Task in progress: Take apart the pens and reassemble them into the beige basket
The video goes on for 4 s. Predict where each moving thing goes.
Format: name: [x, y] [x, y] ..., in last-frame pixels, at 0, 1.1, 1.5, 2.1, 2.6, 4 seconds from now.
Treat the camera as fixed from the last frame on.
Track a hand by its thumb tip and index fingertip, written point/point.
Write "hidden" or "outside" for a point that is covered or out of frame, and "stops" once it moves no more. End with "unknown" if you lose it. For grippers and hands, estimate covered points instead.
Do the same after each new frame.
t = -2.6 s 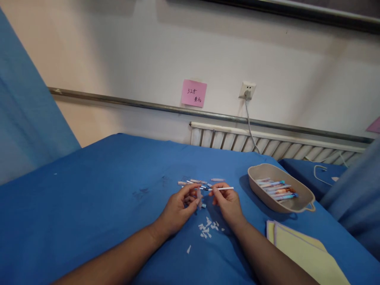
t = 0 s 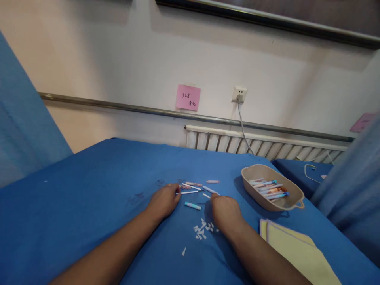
white pen refill: [189, 192] [202, 190] [220, 182] [225, 182] [225, 189] [208, 196]
translucent pen front barrel: [178, 191] [180, 194] [189, 195] [185, 193] [188, 192] [189, 197]
left hand: [179, 194]/[180, 194] [189, 193]/[191, 191] [189, 193]/[187, 187] [186, 192]/[183, 189] [188, 193]/[186, 189] [197, 200]/[199, 199]
right hand: [220, 206]/[214, 203] [208, 195]/[204, 196] [216, 183]/[214, 183] [223, 180]/[221, 182] [219, 188]/[223, 194] [204, 195]/[204, 197]

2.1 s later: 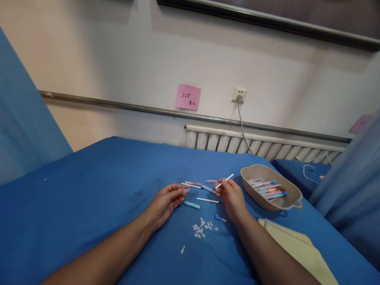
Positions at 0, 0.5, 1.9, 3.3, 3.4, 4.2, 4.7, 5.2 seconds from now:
white pen refill: [224, 181] [224, 188] [207, 194] [212, 190] [211, 190] [209, 191] [216, 185] [213, 188]
translucent pen front barrel: [185, 192] [187, 191] [188, 196] [189, 201] [188, 201] [186, 197] [192, 199] [195, 200]
left hand: [185, 191]/[182, 188] [187, 192]/[185, 188] [196, 199]/[198, 198] [201, 207]/[198, 212] [201, 207]/[197, 211] [196, 199]/[194, 207] [194, 196]/[197, 206] [197, 200]/[199, 209]
right hand: [222, 179]/[220, 182] [218, 187]/[222, 193] [203, 194]/[203, 195] [209, 188]/[206, 191] [207, 189]/[204, 193] [201, 194]/[200, 197] [211, 186]/[208, 188] [207, 189]/[205, 192]

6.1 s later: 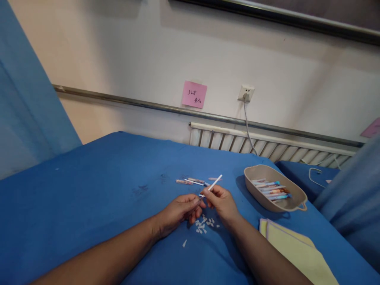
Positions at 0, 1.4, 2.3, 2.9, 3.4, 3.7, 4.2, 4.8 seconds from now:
white pen refill: [213, 185] [207, 193] [202, 195] [199, 180] [202, 182] [200, 179] [189, 175] [187, 176]
translucent pen front barrel: [199, 201] [195, 210] [196, 205] [196, 188] [198, 191] [195, 190] [186, 187] [184, 191]
left hand: [200, 198]/[204, 208] [202, 200]/[205, 209] [202, 202]/[203, 202] [199, 193]/[198, 189] [200, 193]/[201, 188] [198, 190]/[199, 185] [188, 183]/[192, 180] [188, 183]/[191, 182]
right hand: [204, 190]/[202, 194] [217, 182]/[214, 173] [208, 188]/[203, 185] unknown

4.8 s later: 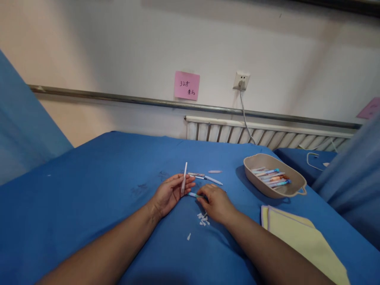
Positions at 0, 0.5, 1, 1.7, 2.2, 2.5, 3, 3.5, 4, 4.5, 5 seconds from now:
white pen refill: [185, 172] [178, 167] [181, 168] [181, 169] [180, 169] [180, 169] [180, 169] [169, 164] [175, 167] [202, 185] [202, 186]
translucent pen front barrel: [183, 187] [176, 180] [178, 182] [178, 183] [178, 182] [178, 182] [177, 181] [168, 175] [172, 179] [191, 191] [191, 192]
pale pink pen rear barrel: [197, 174] [197, 174] [197, 174] [197, 174] [197, 174] [197, 174] [197, 174] [197, 174] [191, 176] [220, 179] [218, 179]
left hand: [186, 179]/[189, 177] [179, 174]/[182, 173] [181, 175]/[183, 174] [181, 176]/[183, 174] [181, 175]/[182, 175] [181, 176]/[183, 175] [180, 175]/[183, 174] [171, 171]/[174, 170] [175, 173]/[176, 172] [197, 191]/[197, 191] [198, 192]/[198, 193]
right hand: [199, 198]/[198, 197] [218, 175]/[217, 177] [222, 172]/[223, 174] [218, 177]/[218, 176] [211, 183]/[208, 182] [199, 201]/[196, 197] [200, 201]/[197, 197] [218, 175]/[216, 175] [195, 179]/[194, 176] [220, 176]/[221, 175] [218, 177]/[217, 178]

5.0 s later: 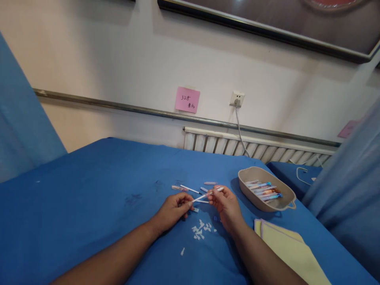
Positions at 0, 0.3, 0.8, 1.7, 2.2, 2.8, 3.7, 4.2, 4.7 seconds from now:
translucent pen front barrel: [189, 203] [187, 205] [186, 210] [190, 201] [186, 200] [188, 201] [195, 198] hidden hidden
pale pink pen rear barrel: [215, 192] [207, 199] [199, 211] [202, 204] [200, 203] [202, 203] [214, 193] hidden hidden
left hand: [195, 204]/[195, 205] [196, 206]/[197, 205] [194, 213]/[194, 211] [192, 198]/[191, 202] [192, 202]/[190, 197] [192, 202]/[190, 202] [194, 201]/[191, 201] [194, 202]/[193, 201] [191, 197]/[189, 195]
right hand: [215, 189]/[214, 190] [205, 200]/[206, 198] [199, 211]/[199, 212] [202, 205]/[201, 205] [203, 205]/[201, 205] [203, 204]/[201, 204] [209, 194]/[209, 191] unknown

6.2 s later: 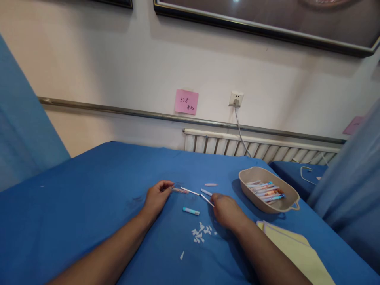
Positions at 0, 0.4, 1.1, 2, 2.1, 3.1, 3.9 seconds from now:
white pen refill: [208, 201] [221, 184] [214, 190] [202, 193] [204, 192] [219, 188] [214, 194]
light blue pen barrel: [207, 192] [207, 192] [210, 192] [187, 198] [187, 199] [170, 193] [168, 191]
left hand: [174, 187]/[173, 185] [176, 189]/[176, 187] [178, 190]/[177, 188] [186, 192]/[189, 194] [185, 192]/[189, 194] [175, 187]/[178, 190] [171, 186]/[173, 186]
right hand: [218, 207]/[212, 204] [224, 191]/[223, 191] [218, 197]/[218, 197] [200, 200]/[201, 204] [200, 198]/[201, 203] [216, 186]/[221, 179] [220, 183]/[221, 184]

